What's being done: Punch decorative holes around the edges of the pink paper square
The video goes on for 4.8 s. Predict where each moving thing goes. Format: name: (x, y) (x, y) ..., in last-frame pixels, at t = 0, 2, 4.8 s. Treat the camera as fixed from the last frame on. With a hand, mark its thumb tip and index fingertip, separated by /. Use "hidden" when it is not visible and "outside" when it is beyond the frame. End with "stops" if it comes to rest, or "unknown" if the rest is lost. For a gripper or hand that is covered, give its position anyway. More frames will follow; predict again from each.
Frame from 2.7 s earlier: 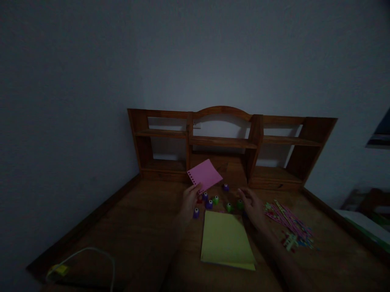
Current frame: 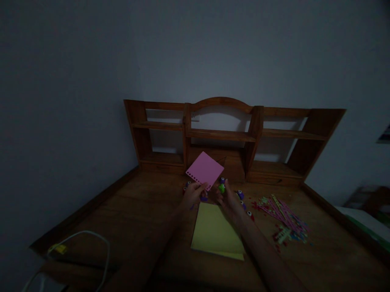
pink paper square: (205, 170) (212, 177) (209, 174)
green craft punch: (222, 187) (216, 195) (219, 192)
right hand: (227, 181)/(219, 189) (215, 187)/(213, 196) (219, 185)/(217, 193)

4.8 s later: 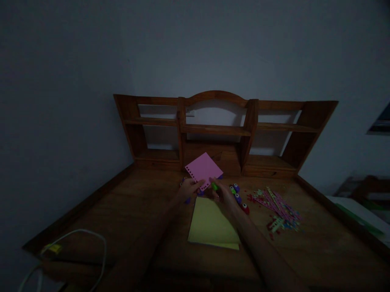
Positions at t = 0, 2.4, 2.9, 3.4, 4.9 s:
left hand: (204, 182)/(202, 187) (208, 186)/(208, 182) (207, 185)/(208, 181) (204, 180)/(204, 180) (200, 178)/(199, 177)

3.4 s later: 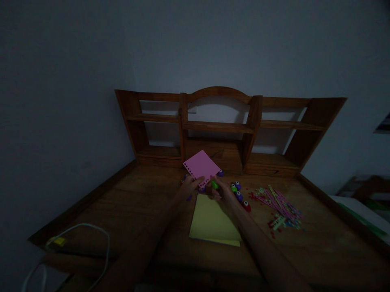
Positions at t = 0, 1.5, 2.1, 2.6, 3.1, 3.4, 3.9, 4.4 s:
right hand: (215, 177)/(212, 186) (219, 174)/(215, 183) (208, 184)/(210, 192) (207, 186)/(208, 191) (207, 185)/(207, 190) (205, 188)/(204, 186) (205, 188)/(208, 195) (204, 189)/(207, 191)

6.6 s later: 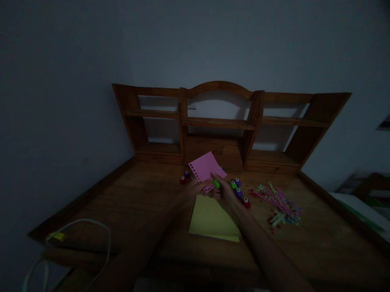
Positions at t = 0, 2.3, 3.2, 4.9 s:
pink paper square: (207, 170) (206, 168) (196, 161) (191, 159)
left hand: (211, 180)/(212, 176) (209, 178)/(209, 172) (200, 170)/(199, 174) (191, 164)/(198, 172)
right hand: (214, 174)/(212, 182) (218, 171)/(211, 182) (211, 186)/(212, 181) (213, 187)/(210, 182)

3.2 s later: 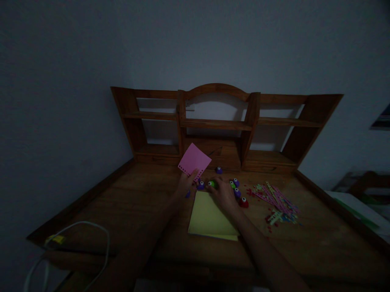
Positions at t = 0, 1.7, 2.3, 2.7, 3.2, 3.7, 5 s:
pink paper square: (194, 162) (190, 160) (191, 160) (186, 158) (163, 157) (157, 165) (196, 160)
left hand: (199, 170)/(198, 175) (189, 165)/(197, 173) (190, 164)/(196, 171) (187, 163)/(194, 171) (166, 161)/(174, 169) (162, 167)/(167, 170) (198, 169)/(200, 176)
right hand: (210, 186)/(211, 182) (212, 187)/(208, 183) (239, 170)/(238, 169) (236, 181)/(235, 180) (236, 183)/(237, 180) (237, 184)/(236, 181) unknown

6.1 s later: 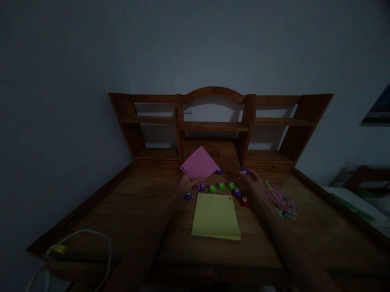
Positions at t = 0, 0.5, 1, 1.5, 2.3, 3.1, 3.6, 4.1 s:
pink paper square: (199, 165) (194, 162) (197, 163) (200, 165) (201, 166) (204, 171) stops
purple craft punch: (245, 172) (228, 170) (210, 181) (209, 182) (209, 181) (211, 186) stops
right hand: (242, 172)/(245, 171) (224, 175)/(227, 167) (207, 186)/(209, 179) (207, 187)/(209, 180) (207, 186)/(208, 181) (212, 181)/(210, 184) (212, 182)/(210, 186) (211, 183)/(213, 189)

